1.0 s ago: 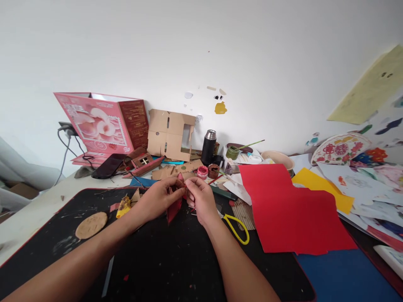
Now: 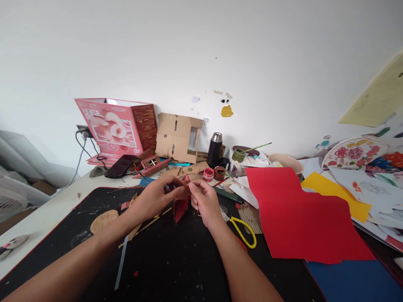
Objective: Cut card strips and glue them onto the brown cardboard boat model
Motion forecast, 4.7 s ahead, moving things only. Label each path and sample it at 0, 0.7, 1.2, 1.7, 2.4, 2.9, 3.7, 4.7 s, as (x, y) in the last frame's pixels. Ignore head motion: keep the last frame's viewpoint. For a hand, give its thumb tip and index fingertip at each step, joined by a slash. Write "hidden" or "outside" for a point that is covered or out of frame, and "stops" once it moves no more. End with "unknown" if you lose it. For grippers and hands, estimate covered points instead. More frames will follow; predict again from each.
thin red card strip: (184, 182) (173, 183) (129, 179) (120, 188) (111, 193) (105, 191) (104, 190) (118, 189)
left hand: (185, 187)/(185, 189) (173, 184)/(169, 190) (128, 178)/(127, 186) (120, 187)/(121, 194) (108, 194)/(112, 199) (103, 192)/(106, 197) (101, 192)/(106, 197) (118, 190)/(117, 197)
right hand: (188, 182)/(189, 187) (186, 183)/(187, 188) (161, 207)/(160, 213) (123, 266)/(123, 269) (118, 260)/(120, 256) (142, 222)/(143, 219) (144, 216)/(149, 210) (204, 196)/(202, 200)

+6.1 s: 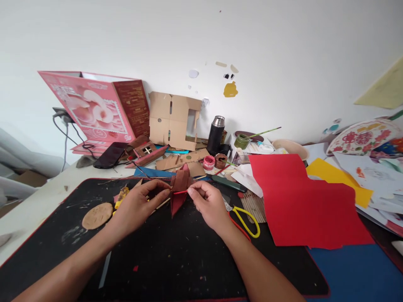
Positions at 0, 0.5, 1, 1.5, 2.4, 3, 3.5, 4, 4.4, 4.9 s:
thin red card strip: (179, 192) (184, 194) (177, 191) (155, 187) (143, 177) (131, 172) (128, 170) (136, 173) (122, 169) (136, 170)
left hand: (173, 190)/(172, 192) (181, 196)/(178, 201) (174, 194)/(171, 199) (155, 190)/(152, 196) (140, 181)/(138, 187) (130, 177)/(129, 183) (124, 174)/(123, 180) (131, 179)/(132, 185) (119, 173)/(120, 178) (130, 175)/(131, 180)
right hand: (188, 190)/(188, 195) (189, 192)/(188, 196) (193, 189)/(192, 194) (192, 192)/(190, 197) (195, 189)/(194, 194) (206, 180)/(204, 185) (216, 177)/(216, 183) (212, 179)/(213, 185) (214, 179)/(214, 186) (215, 182)/(216, 189)

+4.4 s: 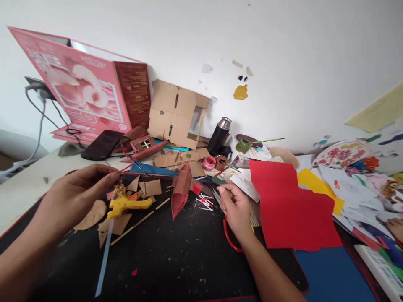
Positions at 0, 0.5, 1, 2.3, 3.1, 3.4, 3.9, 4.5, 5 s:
brown and red cardboard boat model: (181, 190) (181, 190) (181, 190) (181, 190) (181, 190) (181, 190) (180, 184) (186, 184) (180, 184)
thin red card strip: (125, 169) (138, 170) (158, 187) (178, 229) (185, 231) (185, 229) stops
left hand: (122, 174)/(120, 178) (133, 176)/(130, 179) (150, 192)/(148, 195) (174, 232)/(173, 235) (187, 199)/(196, 179) (188, 195)/(192, 173) (187, 188)/(188, 167) (188, 180)/(187, 160) (181, 183)/(181, 158)
right hand: (220, 186)/(218, 191) (222, 189)/(219, 195) (201, 196)/(200, 203) (185, 225)/(181, 230) (191, 223)/(189, 231) (191, 220)/(188, 225) (196, 215)/(192, 213) (204, 175)/(182, 182) (190, 173)/(181, 186)

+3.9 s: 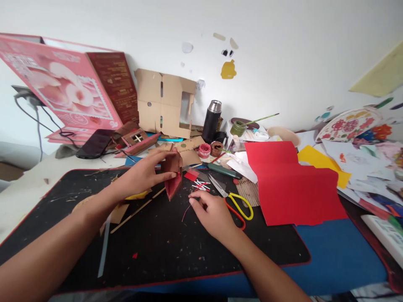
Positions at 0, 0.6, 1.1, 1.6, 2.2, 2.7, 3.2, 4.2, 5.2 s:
left hand: (178, 174)/(179, 154) (175, 164)/(175, 146) (169, 168)/(169, 145) (173, 171)/(174, 149) (173, 170)/(172, 150) (172, 167)/(173, 150) (172, 172)/(172, 149) (171, 171)/(171, 151) (167, 171)/(171, 149)
right hand: (191, 199)/(188, 198) (193, 159)/(174, 169) (178, 158)/(173, 173) (180, 162)/(178, 180) (180, 163)/(176, 183) (181, 163)/(176, 182) (180, 163)/(175, 180) (181, 163)/(175, 184) (177, 165)/(174, 181)

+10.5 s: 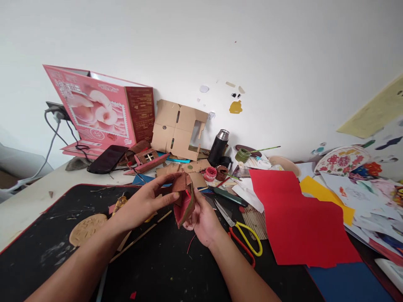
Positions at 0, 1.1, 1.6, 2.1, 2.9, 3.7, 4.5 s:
brown and red cardboard boat model: (184, 199) (183, 200) (182, 200) (182, 200) (181, 199) (181, 199) (176, 194)
left hand: (183, 192)/(185, 174) (182, 192)/(185, 174) (181, 193)/(184, 175) (181, 192)/(183, 173) (180, 192)/(183, 173) (183, 191)/(184, 173) (179, 189)/(174, 172)
right hand: (196, 186)/(185, 205) (195, 186)/(183, 207) (193, 188)/(182, 206) (194, 187)/(182, 205) (193, 187)/(180, 208) (195, 187)/(182, 210) (192, 190)/(191, 191)

